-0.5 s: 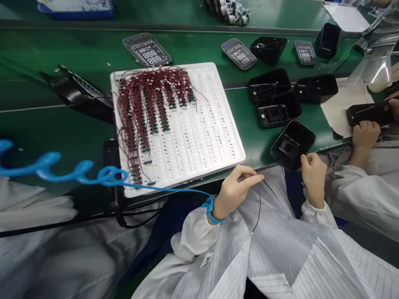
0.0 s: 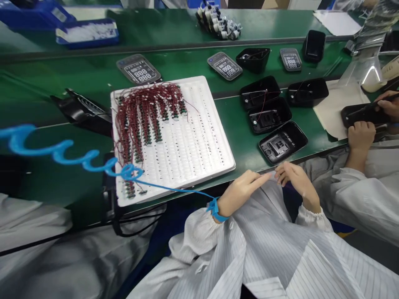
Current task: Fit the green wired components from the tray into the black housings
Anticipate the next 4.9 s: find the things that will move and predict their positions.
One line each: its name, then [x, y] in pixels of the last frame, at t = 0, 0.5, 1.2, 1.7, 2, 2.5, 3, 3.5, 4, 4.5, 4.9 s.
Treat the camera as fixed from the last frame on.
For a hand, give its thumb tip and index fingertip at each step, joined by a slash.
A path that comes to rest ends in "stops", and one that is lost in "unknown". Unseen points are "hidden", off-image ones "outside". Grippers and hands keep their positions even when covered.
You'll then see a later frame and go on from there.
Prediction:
green component with red wire: [274, 174] [269, 173] [262, 172] [269, 159] [269, 158] [270, 154] [268, 150] [268, 151] [268, 153] [266, 154] [265, 155]
left hand: [257, 181]/[272, 175] [262, 180]/[275, 172] [266, 173]/[262, 184] [271, 164]/[263, 168] [273, 163]/[266, 168] [268, 161]/[267, 161] [264, 159]/[267, 150] [263, 157]/[267, 150] [264, 159]/[268, 153] [268, 165]/[268, 157] [266, 166]/[268, 153]
right hand: [280, 161]/[276, 172] [257, 177]/[264, 184] [265, 172]/[260, 173] [271, 159]/[267, 159] [272, 158]/[267, 159] [271, 152]/[268, 151] [271, 150]/[266, 151] [272, 149]/[269, 151] [273, 149]/[271, 155] [272, 151]/[269, 151] [288, 163]/[281, 166]

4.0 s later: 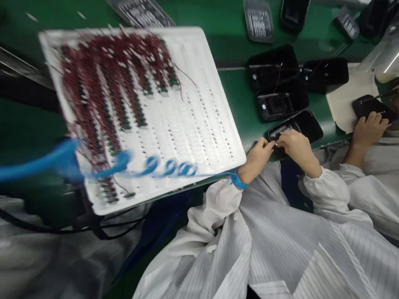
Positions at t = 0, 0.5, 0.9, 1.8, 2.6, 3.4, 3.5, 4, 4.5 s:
black plastic housing: [295, 130] [291, 135] [289, 136] [313, 125] [323, 105] hidden hidden hidden [370, 107]
black plastic housing: [294, 13] [294, 13] [294, 13] [294, 13] [294, 13] outside outside outside outside
green component with red wire: [276, 144] [273, 145] [272, 145] [302, 127] [313, 108] hidden hidden hidden hidden
left hand: [272, 150]/[276, 144] [274, 156]/[275, 148] [271, 157]/[275, 144] [291, 147]/[303, 132] [165, 141]/[155, 125] [162, 146]/[167, 139] [162, 148]/[168, 143] [137, 148]/[152, 140] [122, 116]/[126, 122]
right hand: [281, 140]/[278, 146] [281, 142]/[276, 141] [300, 158]/[293, 161] [309, 138]/[308, 136] [324, 115]/[315, 111] [255, 12]/[259, 8] [247, 4]/[251, 2] outside/[230, 6] [259, 24]/[265, 21]

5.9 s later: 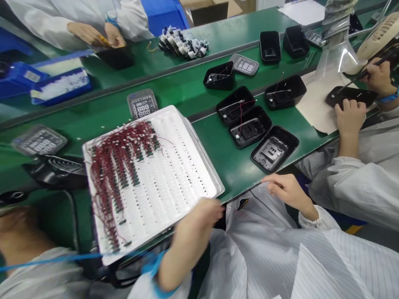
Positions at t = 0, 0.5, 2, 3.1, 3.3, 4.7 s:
green component with red wire: [221, 208] [269, 180] [266, 159] stops
left hand: [207, 215]/[220, 216] [267, 191]/[268, 188] [266, 171]/[266, 159] [264, 169]/[266, 168] [265, 171]/[263, 161] [266, 174]/[265, 160]
right hand: [264, 185]/[260, 186] [265, 184]/[265, 190] [263, 149]/[264, 150] [287, 158]/[278, 162] [286, 158]/[277, 162] [284, 163]/[276, 163]

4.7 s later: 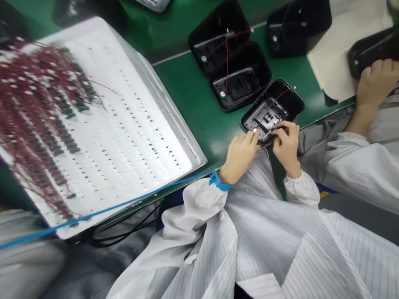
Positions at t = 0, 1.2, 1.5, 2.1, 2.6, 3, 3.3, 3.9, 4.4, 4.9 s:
black plastic housing: [272, 112] [305, 80] stops
black plastic housing: hidden outside outside outside outside [275, 128] [265, 123] [265, 118] stops
green component with red wire: hidden hidden hidden hidden hidden [68, 144] [116, 150] [191, 161] [237, 167] [244, 155]
left hand: [257, 146]/[258, 130] [106, 173]/[66, 153] [105, 178]/[40, 156] [85, 177]/[83, 157] [73, 144]/[67, 143] [64, 147]/[65, 148] unknown
right hand: [278, 136]/[270, 135] outside outside outside [207, 61]/[208, 69] [272, 147]/[275, 151] [264, 140]/[266, 144] [249, 155]/[246, 159] [233, 177]/[240, 175] [246, 157]/[246, 160]

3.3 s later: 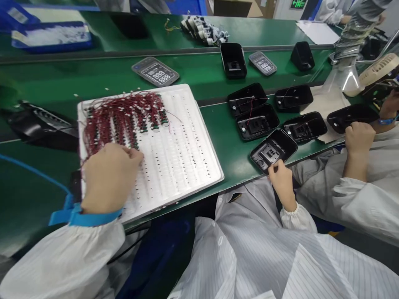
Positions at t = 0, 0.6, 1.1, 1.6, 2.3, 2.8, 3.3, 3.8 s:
green component with red wire: [165, 160] [215, 175] [250, 185] [255, 176] [261, 158] [260, 158] [257, 159] [257, 160]
right hand: [271, 165]/[272, 168] [264, 172]/[258, 177] [250, 189]/[253, 191] [257, 177]/[257, 180] [264, 155]/[264, 157] [263, 154]/[262, 157] [280, 161]/[277, 161] [277, 162]/[273, 159]

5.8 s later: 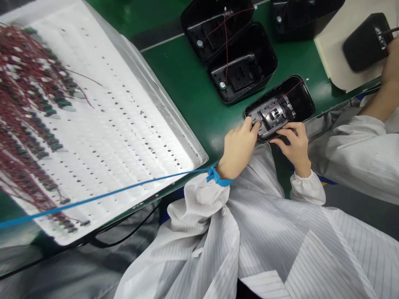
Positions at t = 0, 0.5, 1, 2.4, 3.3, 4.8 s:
black plastic housing: [279, 108] [294, 100] [315, 76] hidden [311, 59] [311, 59]
black plastic housing: hidden hidden hidden outside [233, 127] [243, 131]
green component with red wire: [257, 124] [271, 114] [289, 89] hidden hidden hidden
green component with red wire: hidden hidden hidden hidden [37, 179] [236, 167]
left hand: [251, 134]/[257, 124] [256, 134]/[271, 114] [231, 165]/[251, 145] [86, 186]/[80, 160] [35, 182]/[46, 176] [254, 168]/[253, 148]
right hand: [270, 139]/[275, 133] [281, 128]/[288, 125] [299, 104]/[304, 99] outside [265, 147]/[252, 146] [233, 152]/[235, 159]

